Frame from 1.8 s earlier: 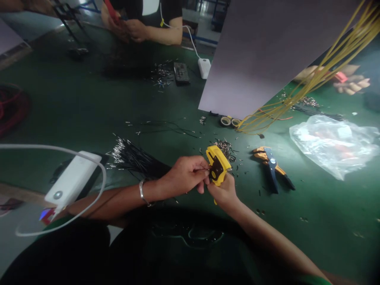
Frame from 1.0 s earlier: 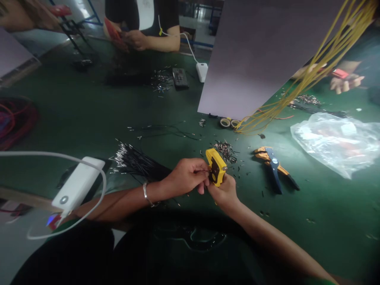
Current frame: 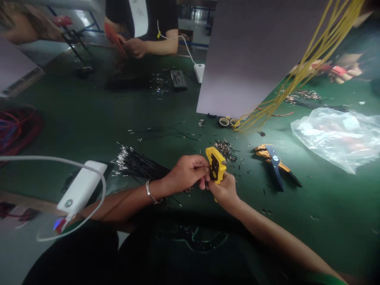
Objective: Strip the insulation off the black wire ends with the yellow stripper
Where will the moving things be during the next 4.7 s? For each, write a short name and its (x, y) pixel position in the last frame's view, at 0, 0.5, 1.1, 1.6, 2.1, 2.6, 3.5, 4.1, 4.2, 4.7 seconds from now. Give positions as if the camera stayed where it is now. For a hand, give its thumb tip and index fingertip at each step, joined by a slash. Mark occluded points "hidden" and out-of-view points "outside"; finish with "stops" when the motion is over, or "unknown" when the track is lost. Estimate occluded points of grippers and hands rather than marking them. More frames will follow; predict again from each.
yellow wire stripper: (216, 167) (217, 165) (217, 164) (216, 162) (214, 161) (216, 161) (222, 159) (223, 160) stops
thin black wire: (205, 166) (205, 166) (204, 164) (205, 162) (204, 162) (206, 162) (204, 159) (202, 157) (202, 157) (196, 130)
left hand: (209, 169)/(209, 173) (209, 168)/(210, 171) (209, 166)/(210, 169) (210, 165)/(211, 167) (210, 164)/(208, 163) (209, 164)/(209, 164) (207, 161)/(206, 162) (205, 159)/(205, 159) (204, 159)/(204, 158) (197, 132)/(198, 131)
right hand: (209, 181)/(207, 183) (209, 179)/(208, 182) (208, 177)/(208, 179) (208, 177)/(208, 178) (208, 177)/(208, 177) (209, 175)/(209, 177) (211, 174)/(210, 173) (213, 176)/(209, 172) (214, 175)/(209, 171) (215, 173)/(211, 169)

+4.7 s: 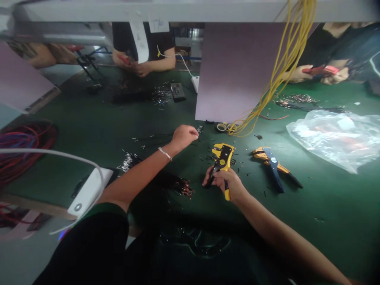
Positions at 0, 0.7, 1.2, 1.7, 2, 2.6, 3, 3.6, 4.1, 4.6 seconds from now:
yellow wire stripper: (223, 161) (223, 160) (218, 163) (221, 165) (227, 168) (226, 167) (227, 168) (232, 168) (235, 167) (246, 166)
thin black wire: (196, 136) (191, 129) (184, 141) (182, 143) (182, 144) (187, 146) (185, 145) (182, 147) (187, 148) (224, 171)
left hand: (197, 138)/(198, 137) (190, 133)/(193, 130) (182, 142)/(184, 140) (179, 144)/(181, 144) (179, 145)/(180, 146) (180, 147)/(180, 151) (179, 145)/(179, 147) (179, 149)/(180, 151) (188, 150)/(189, 152) (222, 173)/(222, 180)
right hand: (215, 176)/(211, 172) (214, 175)/(211, 172) (211, 174)/(210, 174) (211, 182)/(212, 173) (214, 189)/(212, 172) (214, 189)/(211, 172) (216, 189)/(212, 173) (219, 186)/(215, 173) (220, 185)/(217, 173) (232, 187)/(220, 173)

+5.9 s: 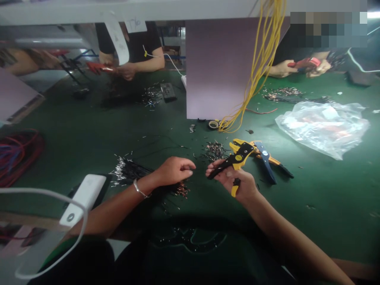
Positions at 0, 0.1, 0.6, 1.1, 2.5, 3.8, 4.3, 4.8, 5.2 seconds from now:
yellow wire stripper: (238, 157) (235, 159) (227, 168) (225, 168) (209, 174) (208, 173) (210, 169) (218, 161) (226, 172)
thin black wire: (194, 169) (201, 171) (196, 159) (198, 161) (197, 173) (198, 172) (200, 170) (196, 161) (194, 160)
left hand: (191, 173)/(196, 171) (197, 175)/(202, 173) (196, 160)/(198, 164) (197, 163)/(196, 167) (204, 174)/(199, 183) (203, 174)/(204, 182) (203, 173)/(198, 182) (198, 162)/(200, 165) (193, 160)/(195, 162)
right hand: (228, 175)/(218, 165) (226, 179)/(216, 168) (216, 190)/(207, 177) (215, 189)/(206, 176) (212, 187)/(208, 169) (212, 183)/(210, 178) (212, 180)/(212, 179) (215, 176)/(214, 173) (226, 197)/(212, 186)

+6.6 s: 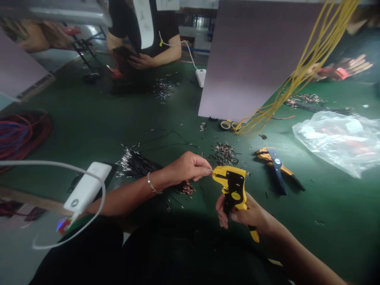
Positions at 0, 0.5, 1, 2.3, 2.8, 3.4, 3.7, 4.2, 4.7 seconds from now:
yellow wire stripper: (235, 189) (233, 188) (234, 182) (237, 171) (229, 176) (224, 177) (223, 182) (229, 183) (233, 184)
thin black wire: (211, 171) (209, 170) (209, 167) (204, 159) (202, 154) (198, 153) (197, 148) (200, 153) (197, 150)
left hand: (212, 172)/(210, 178) (211, 171)/(212, 176) (207, 168)/(211, 171) (202, 161)/(199, 165) (204, 150)/(198, 160) (204, 151)/(193, 161) (201, 147)/(190, 156) (205, 153)/(193, 161) (196, 144)/(184, 150)
right hand: (228, 219)/(218, 209) (226, 214)/(223, 211) (231, 210)/(227, 206) (236, 199)/(232, 195) (228, 206)/(223, 201) (226, 208)/(221, 202) (225, 212)/(219, 207) (235, 217)/(226, 212) (250, 218)/(240, 212)

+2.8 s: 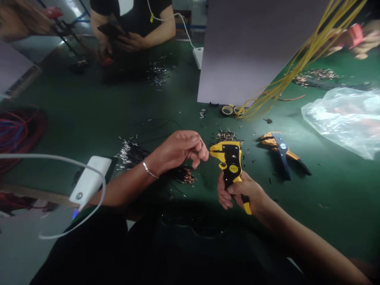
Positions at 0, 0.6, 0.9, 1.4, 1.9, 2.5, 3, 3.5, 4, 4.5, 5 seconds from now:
yellow wire stripper: (232, 164) (226, 165) (225, 170) (231, 171) (236, 173) (236, 163) (239, 145) (248, 144) (247, 148) (246, 149) (241, 150)
thin black wire: (202, 142) (198, 141) (197, 136) (200, 142) (196, 138) (190, 131) (201, 152) (207, 161) (210, 158) (211, 157) (212, 167)
left hand: (204, 138)/(197, 148) (204, 139)/(193, 150) (201, 135)/(190, 145) (205, 141)/(192, 150) (195, 132)/(182, 139) (193, 128)/(187, 138) (202, 151)/(199, 161) (208, 161)/(200, 171) (211, 159)/(207, 154) (209, 158)/(210, 152) (213, 172)/(216, 169)
right hand: (230, 194)/(225, 190) (228, 196)/(223, 191) (228, 200)/(222, 196) (237, 204)/(228, 200) (254, 206)/(243, 200) (238, 193)/(225, 182) (221, 165)/(218, 156) (222, 168)/(223, 159) (220, 168)/(222, 161) stops

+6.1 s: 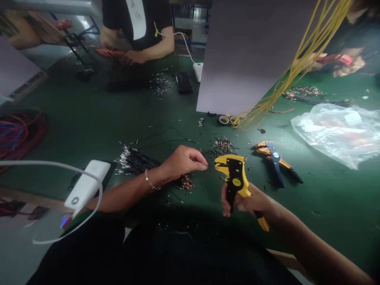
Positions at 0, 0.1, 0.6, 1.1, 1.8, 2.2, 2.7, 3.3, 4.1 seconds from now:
yellow wire stripper: (235, 177) (233, 178) (230, 181) (230, 182) (231, 183) (233, 185) (235, 185) (276, 165) (229, 174)
left hand: (207, 168)/(206, 166) (207, 169)/(206, 167) (208, 172)/(207, 169) (208, 172)/(207, 169) (209, 174)/(206, 172) (208, 172)/(209, 175) (208, 171)/(208, 176) (202, 160)/(202, 165) (202, 160)/(201, 165)
right hand: (240, 212)/(225, 200) (240, 213)/(224, 202) (238, 216)/(222, 208) (233, 215)/(224, 208) (232, 215)/(226, 211) (235, 216)/(229, 211) (242, 220)/(234, 213) (265, 195)/(256, 185) (229, 203)/(217, 193)

